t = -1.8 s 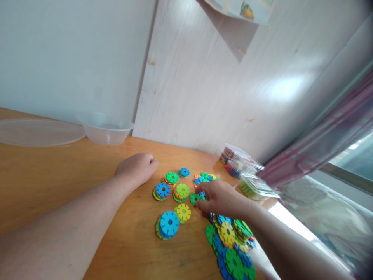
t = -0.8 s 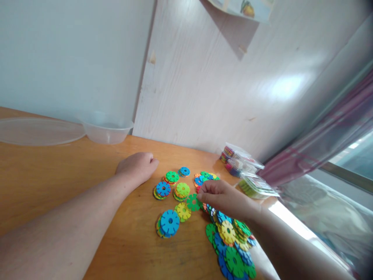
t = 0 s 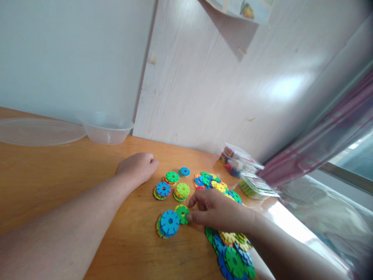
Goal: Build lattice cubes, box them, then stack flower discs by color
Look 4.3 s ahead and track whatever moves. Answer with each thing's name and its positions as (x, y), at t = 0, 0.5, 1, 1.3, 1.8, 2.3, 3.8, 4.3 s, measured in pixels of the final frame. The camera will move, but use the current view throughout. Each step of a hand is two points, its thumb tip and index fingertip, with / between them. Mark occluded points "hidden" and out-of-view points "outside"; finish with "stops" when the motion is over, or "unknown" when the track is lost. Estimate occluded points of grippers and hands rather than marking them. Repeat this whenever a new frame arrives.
yellow flower disc: (228, 236) (228, 236) (228, 236) (227, 231) (194, 211) (183, 211) hidden hidden
right hand: (191, 220)/(190, 211) (188, 221)/(190, 212) (229, 228)/(224, 215) (231, 244)/(231, 227) (199, 225)/(194, 205) (204, 224)/(197, 209) (224, 214)/(218, 206) (228, 226)/(227, 217)

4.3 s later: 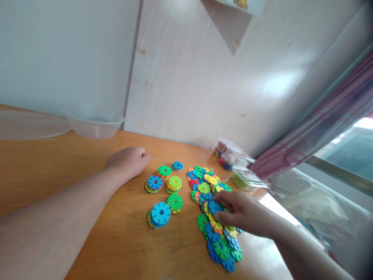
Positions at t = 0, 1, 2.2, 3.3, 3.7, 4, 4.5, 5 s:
light blue flower disc: (215, 208) (176, 202) hidden hidden hidden hidden hidden hidden
blue flower disc: hidden (214, 207) (175, 201) stops
left hand: (147, 157)/(142, 163) (147, 156)/(143, 163) (147, 156)/(143, 163) (147, 155)/(141, 164) (144, 154)/(136, 163) (143, 154)/(134, 162) (135, 158)/(131, 164) (111, 170)/(106, 173)
right hand: (219, 216)/(218, 208) (216, 210)/(210, 201) (180, 212)/(181, 193) (222, 190)/(225, 195) (229, 186)/(228, 191) (235, 178)/(231, 184) (237, 176)/(232, 182) (227, 185)/(220, 180)

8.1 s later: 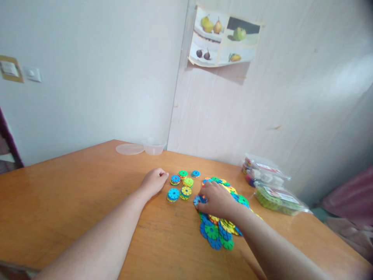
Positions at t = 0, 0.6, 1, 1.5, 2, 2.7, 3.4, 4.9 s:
blue flower disc: (199, 201) (190, 188) (186, 191) stops
lime green flower disc: (213, 191) (213, 191) (213, 191) (213, 191) (212, 192) (198, 180) (194, 182) hidden
small yellow flower disc: hidden hidden hidden hidden hidden hidden (218, 178) (195, 182)
right hand: (198, 205)/(202, 200) (193, 188)/(193, 190) (195, 191)/(193, 191) (217, 189)/(217, 190) (212, 194)/(217, 195) (199, 182)/(201, 180) (217, 181)/(215, 178) (210, 179)/(206, 175)

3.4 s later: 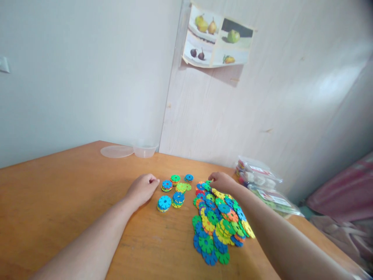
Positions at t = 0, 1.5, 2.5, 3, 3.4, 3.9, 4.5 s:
small yellow flower disc: (212, 182) (188, 187) hidden hidden hidden hidden hidden
right hand: (211, 186)/(209, 182) (204, 183)/(200, 179) (188, 188)/(191, 183) (191, 195)/(192, 187) (186, 186)/(177, 186) (190, 186)/(181, 183) (215, 194)/(217, 189)

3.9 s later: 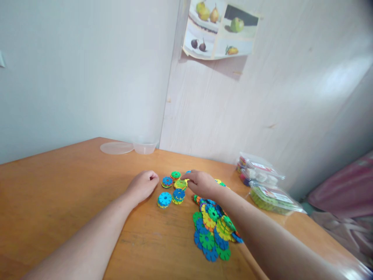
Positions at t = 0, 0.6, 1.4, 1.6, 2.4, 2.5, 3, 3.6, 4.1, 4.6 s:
small yellow flower disc: hidden (215, 186) (188, 182) (188, 182) (188, 182) (188, 182) (188, 182) hidden hidden hidden
small green flower disc: hidden (210, 181) (210, 181) (210, 181) (208, 181) (208, 181) (199, 175) (189, 181) (189, 181) hidden
small light blue flower disc: hidden hidden hidden hidden hidden hidden hidden (201, 183) (201, 182) (189, 181)
right hand: (190, 182)/(182, 180) (216, 190)/(218, 185) (196, 181)/(195, 173) (212, 177)/(210, 173) (212, 182)/(207, 180) (211, 183)/(208, 179) (204, 175)/(203, 176) (204, 179)/(201, 177) (203, 185)/(203, 180) (194, 180)/(194, 175)

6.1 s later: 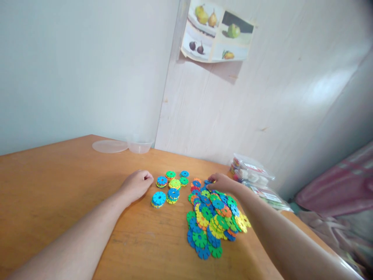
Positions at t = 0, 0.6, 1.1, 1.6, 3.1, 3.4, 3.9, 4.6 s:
blue flower disc: (208, 183) (205, 182) (197, 175) (178, 201) (172, 191) (172, 191) hidden hidden
left hand: (152, 179)/(151, 184) (151, 180)/(151, 185) (152, 180)/(151, 184) (151, 181)/(150, 185) (154, 175)/(149, 176) (159, 158)/(155, 159) (194, 173)/(192, 175) (198, 182)/(194, 185)
right hand: (208, 187)/(209, 184) (207, 185)/(207, 183) (200, 175)/(200, 178) (183, 199)/(186, 204) (231, 188)/(230, 193) (232, 188)/(230, 191) (224, 189)/(221, 191) (219, 194)/(215, 197)

